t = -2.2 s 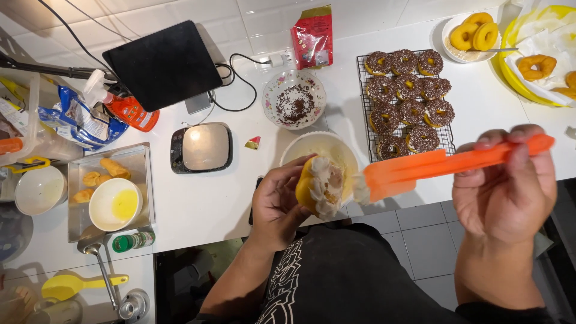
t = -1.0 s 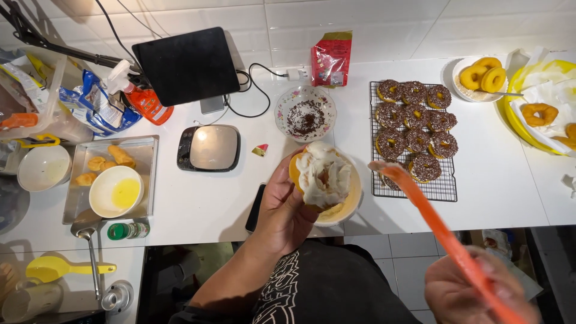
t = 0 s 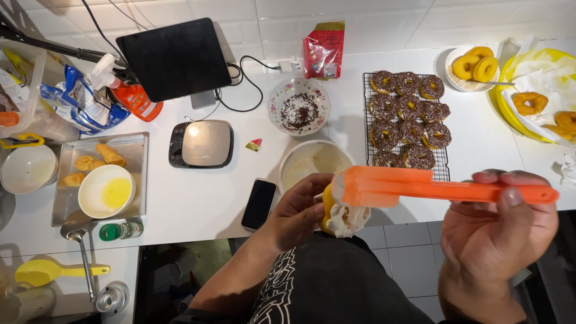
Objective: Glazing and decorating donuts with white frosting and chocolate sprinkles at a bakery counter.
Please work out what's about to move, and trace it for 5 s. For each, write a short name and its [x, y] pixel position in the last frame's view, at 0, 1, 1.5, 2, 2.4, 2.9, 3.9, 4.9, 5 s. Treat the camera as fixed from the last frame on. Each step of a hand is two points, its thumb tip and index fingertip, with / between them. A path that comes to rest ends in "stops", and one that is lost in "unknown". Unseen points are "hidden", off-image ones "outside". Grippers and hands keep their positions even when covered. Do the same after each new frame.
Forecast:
ring donut with white frosting: [344, 212] [315, 167] [314, 164] [318, 178] [264, 172] [209, 218] [224, 259] [266, 114] [277, 104]
orange spatula: [445, 190] [438, 211] [427, 213] [449, 192] [348, 179] [347, 172] stops
left hand: [322, 208]/[338, 182] [311, 189]/[300, 159] [305, 182]/[299, 157] [301, 183]/[310, 159] [249, 183]/[254, 160] [204, 234]/[194, 211] [223, 273]/[207, 256] [260, 119]/[256, 115] [273, 107]/[268, 105]
right hand: [510, 189]/[509, 180] [499, 214]/[505, 219] [484, 216]/[496, 220] [503, 193]/[507, 192] [361, 170]/[365, 166] [331, 111]/[338, 102] [327, 107]/[327, 96] [395, 81]/[410, 68] [429, 92]/[445, 78]

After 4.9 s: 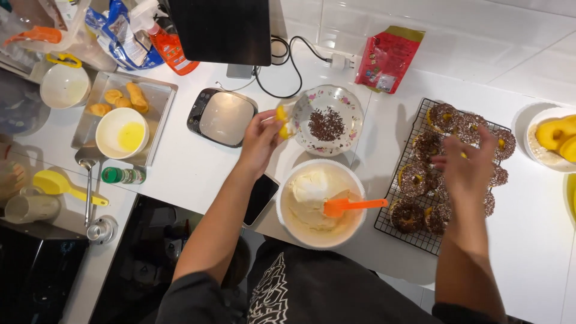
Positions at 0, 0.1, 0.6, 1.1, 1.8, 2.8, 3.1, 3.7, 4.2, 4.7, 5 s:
ring donut with white frosting: [284, 122] [304, 111] [321, 121] [321, 122] [309, 118] [326, 119] [304, 120] [331, 108] [309, 121] [308, 124] [313, 118]
left hand: [279, 123]/[277, 116] [300, 112]/[297, 107] [302, 115]/[295, 93] [174, 223]/[166, 219] [177, 246]/[170, 242] [164, 258]/[157, 256] [159, 264]/[151, 261] [162, 248]/[156, 243] [163, 258]/[157, 255] [166, 261]/[161, 258] [164, 267]/[158, 265]
right hand: [447, 138]/[475, 127] [483, 168]/[513, 158] [437, 157]/[444, 143] [318, 130]/[319, 114] [306, 126]/[309, 109] [322, 127]/[327, 114] [307, 125]/[305, 113] [341, 105]/[334, 100] [308, 129]/[309, 114] [303, 131]/[316, 117] [308, 126]/[317, 108]

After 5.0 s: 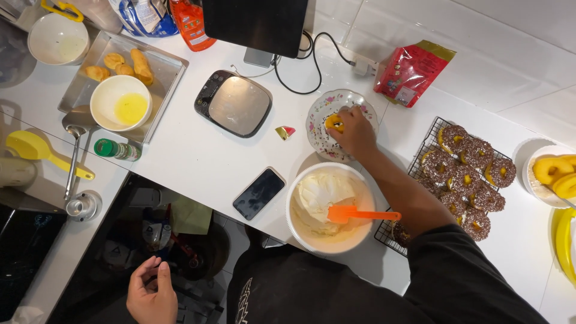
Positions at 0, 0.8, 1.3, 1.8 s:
ring donut with white frosting: [337, 124] [419, 138] [520, 296] [467, 283]
left hand: [163, 262]/[155, 258] [161, 205]/[154, 200] [230, 175]/[224, 167] [272, 198]/[267, 189]
right hand: [328, 131]/[340, 114] [442, 147]/[424, 138] [535, 315]/[528, 290] [482, 294]/[479, 275]

